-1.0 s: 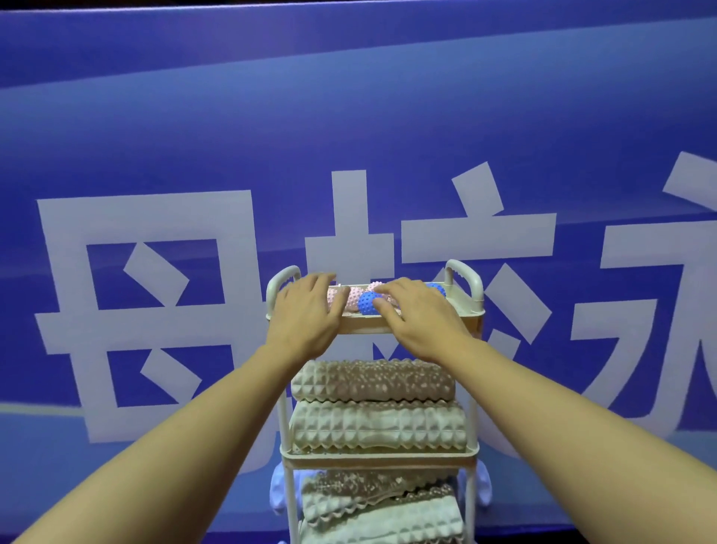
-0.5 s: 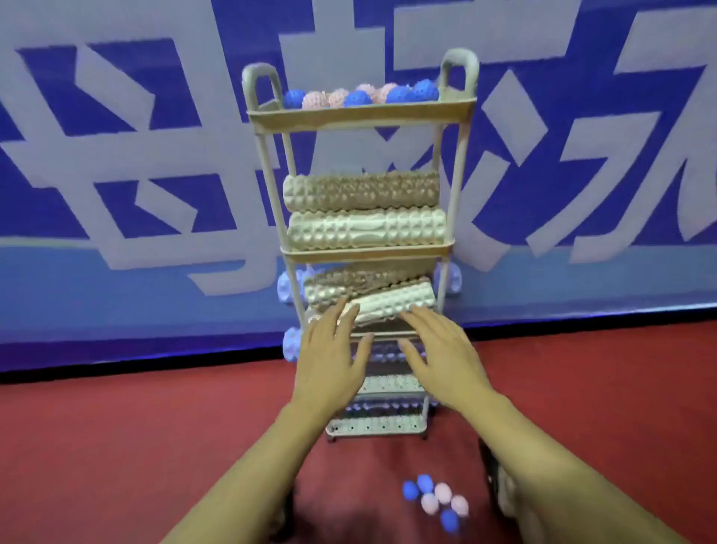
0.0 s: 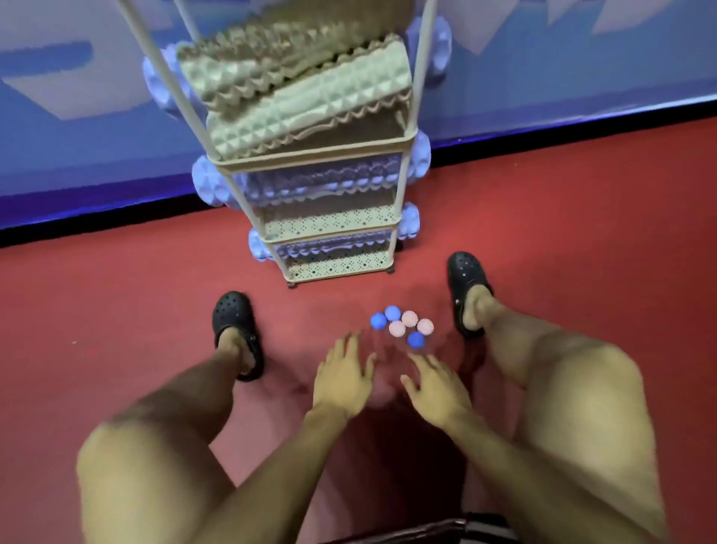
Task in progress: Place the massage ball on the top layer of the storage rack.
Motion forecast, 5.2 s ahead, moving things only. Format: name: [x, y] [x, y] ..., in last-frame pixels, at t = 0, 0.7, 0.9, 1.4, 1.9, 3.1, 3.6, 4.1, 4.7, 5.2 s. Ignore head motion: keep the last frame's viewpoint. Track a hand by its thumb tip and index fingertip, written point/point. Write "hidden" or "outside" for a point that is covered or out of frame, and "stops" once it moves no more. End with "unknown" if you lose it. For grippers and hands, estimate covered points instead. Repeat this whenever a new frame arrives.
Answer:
blue spiky massage ball: [379, 321] [379, 321] [375, 332] [367, 354] [355, 298] hidden hidden hidden hidden hidden
blue spiky massage ball: [416, 340] [416, 340] [413, 344] [403, 364] [401, 303] hidden hidden hidden hidden hidden
left hand: [373, 354]/[358, 330] [379, 334]/[380, 315] [381, 335]/[370, 325] [379, 354]/[368, 353] [366, 312]/[346, 285] unknown
right hand: [402, 375]/[409, 350] [411, 349]/[421, 337] [408, 347]/[418, 349] [391, 364]/[411, 352] [382, 311]/[410, 285] unknown

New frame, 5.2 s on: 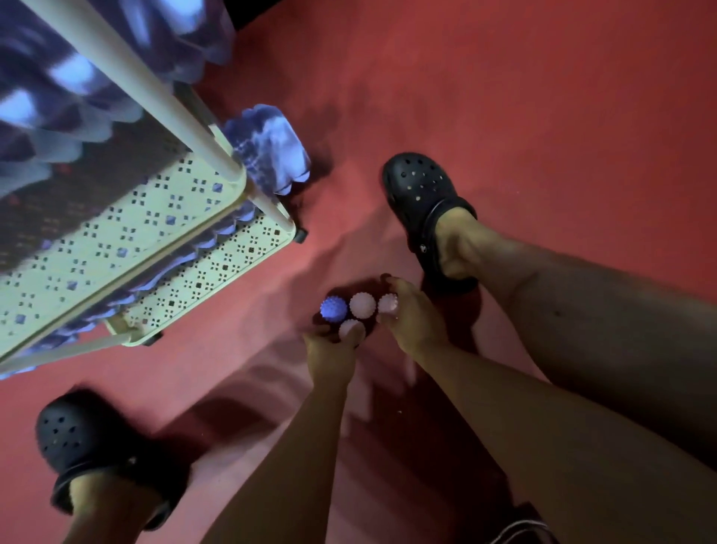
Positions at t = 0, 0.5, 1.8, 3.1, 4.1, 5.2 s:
pink spiky massage ball: [352, 332] [305, 406] hidden hidden hidden hidden
pink spiky massage ball: [389, 305] [391, 336] hidden hidden hidden hidden
left hand: [363, 326]/[338, 325] [298, 386]/[312, 399] [335, 319]/[316, 290] unknown
right hand: [381, 320]/[386, 277] [370, 351]/[385, 342] [359, 319]/[367, 278] unknown

